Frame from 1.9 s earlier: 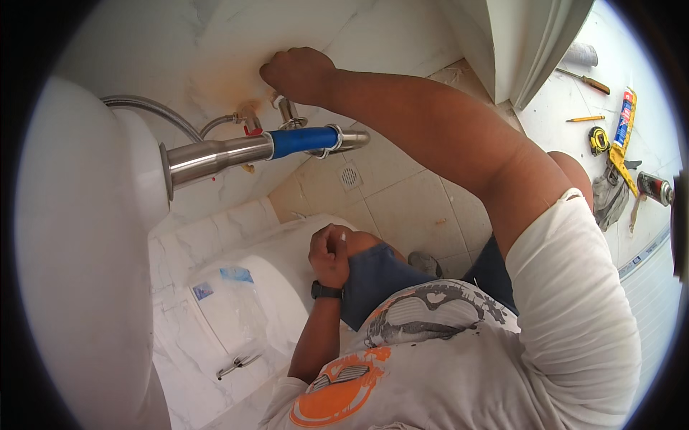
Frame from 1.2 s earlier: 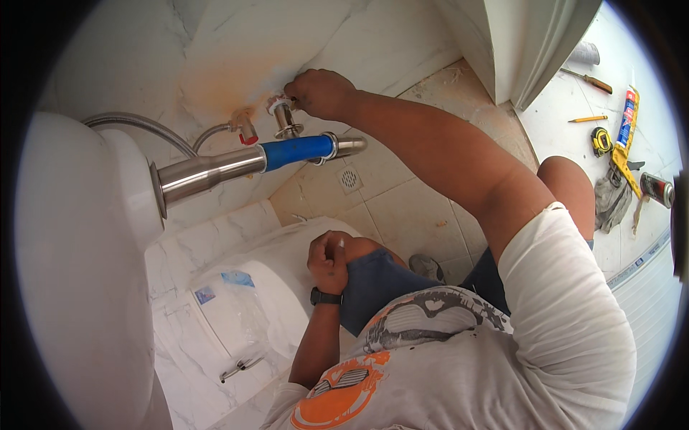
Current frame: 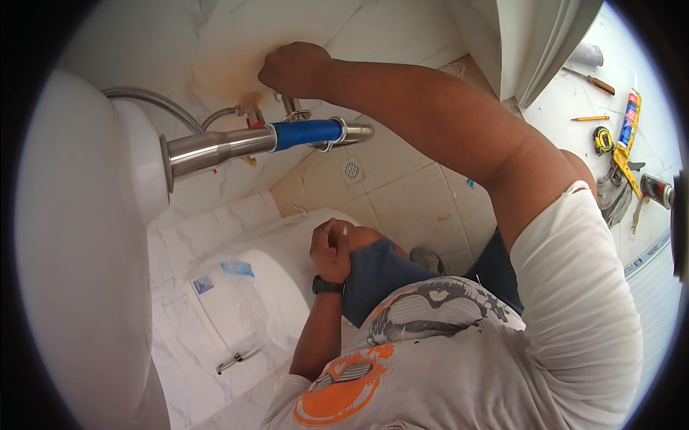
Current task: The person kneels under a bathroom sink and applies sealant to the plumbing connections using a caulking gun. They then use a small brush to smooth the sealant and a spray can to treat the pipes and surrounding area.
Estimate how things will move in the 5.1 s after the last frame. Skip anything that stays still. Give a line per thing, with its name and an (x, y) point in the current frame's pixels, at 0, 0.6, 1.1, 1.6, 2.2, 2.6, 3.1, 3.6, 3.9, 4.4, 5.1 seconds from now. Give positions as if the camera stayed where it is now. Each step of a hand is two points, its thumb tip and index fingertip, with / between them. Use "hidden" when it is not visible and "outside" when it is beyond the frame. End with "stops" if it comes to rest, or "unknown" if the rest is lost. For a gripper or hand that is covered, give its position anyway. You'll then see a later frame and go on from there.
small cardboard scrap: hidden (302, 68) (420, 111) (421, 102) (406, 101) (409, 101) (405, 103) (413, 99) (420, 99) (420, 103) (516, 93)
chrome pipe flange: (297, 116) (297, 116) (296, 117) (290, 98) (289, 92) stops
left hand: (343, 233)/(334, 222) (339, 222)/(331, 213) (298, 128)/(296, 124) (287, 102)/(292, 106) (282, 100)/(288, 100) (282, 98)/(289, 97) (279, 98)/(288, 97) (272, 115)/(286, 111) (311, 154)/(321, 152) (373, 174)/(376, 173) (379, 164)/(382, 161)
right hand: (284, 83)/(283, 83) (313, 60)/(313, 56) (436, 110)/(437, 104) (439, 102)/(440, 97) (426, 102)/(428, 96) (427, 102)/(428, 96) (425, 103)/(426, 97) (429, 99)/(431, 94) (435, 97)/(438, 93) (439, 103)/(442, 96) (549, 89)/(535, 79)

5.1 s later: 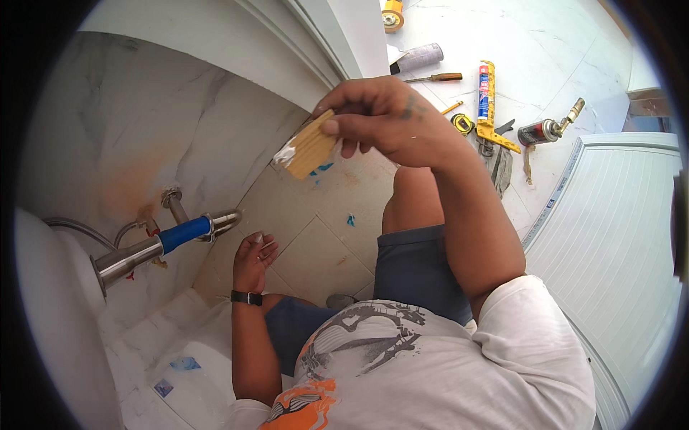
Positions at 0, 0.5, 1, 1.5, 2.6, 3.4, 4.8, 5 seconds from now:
small cardboard scrap: (306, 146) (310, 172) (293, 260) outside hidden hidden outside outside
left hand: (259, 237)/(263, 234) (272, 257)/(270, 245) (235, 362)/(229, 349) outside unknown
right hand: (329, 127)/(323, 124) (324, 152)/(322, 151) (294, 239)/(295, 228) unknown

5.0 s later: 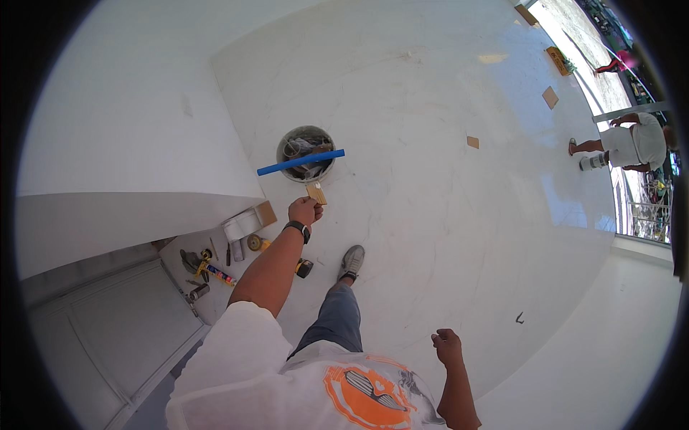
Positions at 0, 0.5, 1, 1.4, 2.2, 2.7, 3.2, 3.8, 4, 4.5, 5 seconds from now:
small cardboard scrap: (315, 193) (303, 135) hidden hidden hidden hidden hidden hidden hidden hidden hidden
left hand: (313, 197)/(314, 198) (346, 205)/(342, 207) (308, 368)/(304, 368) outside outside outside (132, 425)/(115, 410) (130, 334)/(129, 329) (140, 323)/(143, 321) (96, 217)/(100, 217) unknown
right hand: (434, 336)/(440, 332) (467, 342)/(468, 342) (468, 296)/(470, 293) (438, 285)/(436, 278) (385, 328)/(391, 321) (218, 396)/(221, 392) (139, 338)/(140, 324) (96, 299)/(106, 284) (119, 264)/(136, 250) (166, 278)/(182, 287) (164, 288)/(168, 295)

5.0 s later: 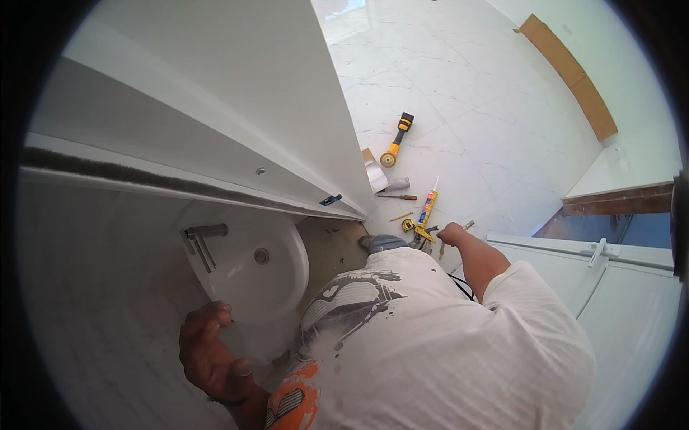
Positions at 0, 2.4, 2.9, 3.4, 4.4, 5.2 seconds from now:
yellow caulking gun: (427, 210) (424, 219) (432, 193) (422, 155) stops
right hand: (435, 236)/(444, 238) (419, 245)/(423, 237) (433, 217)/(432, 214) (401, 188)/(408, 179) (396, 282)/(390, 277) (384, 344)/(379, 339)

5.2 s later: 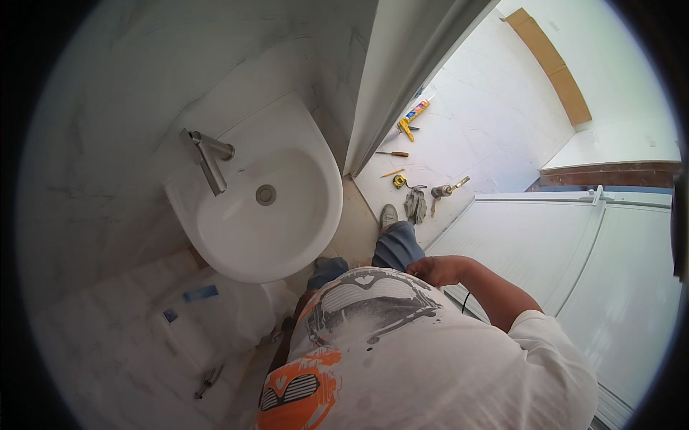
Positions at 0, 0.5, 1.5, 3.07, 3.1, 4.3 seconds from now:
silver-painted cardboard sheet: (367, 126) (367, 126) (369, 130) (447, 134) (452, 137) (312, 220)
left hand: (314, 300)/(311, 290) (323, 294)/(319, 288) (320, 273)/(317, 267) (357, 218)/(351, 208) (357, 224)/(350, 213) (314, 260)/(308, 256)
right hand: (419, 290)/(410, 285) (422, 231)/(417, 230) (359, 137)/(357, 142) (432, 168)/(429, 158) (432, 169)/(428, 159) (459, 171)/(471, 179)

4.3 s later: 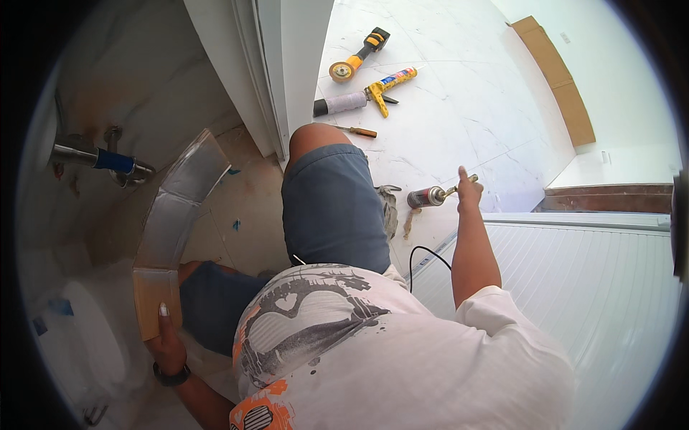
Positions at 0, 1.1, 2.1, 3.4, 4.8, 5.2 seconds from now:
silver-painted cardboard sheet: (172, 224) (150, 247) (156, 238) (222, 201) hidden (236, 204)
butane torch canister: (428, 197) (412, 171) (412, 155) stops
pale spray can: (346, 102) (346, 102) (347, 103) (273, 165) (210, 281) (178, 257)
black spray can cap: (320, 107) (320, 107) (318, 108) (269, 89) (304, 280) (407, 184)
left hand: (159, 307)/(158, 296) (145, 323)/(137, 316) (120, 296)/(112, 285) (200, 216)/(203, 213) (220, 296)/(198, 241) (210, 278)/(174, 239)
right hand: (459, 167)/(474, 184) (403, 182)/(421, 176) (324, 118)/(319, 101) (274, 179)/(282, 101) (281, 271)/(236, 194) (404, 179)/(410, 166)

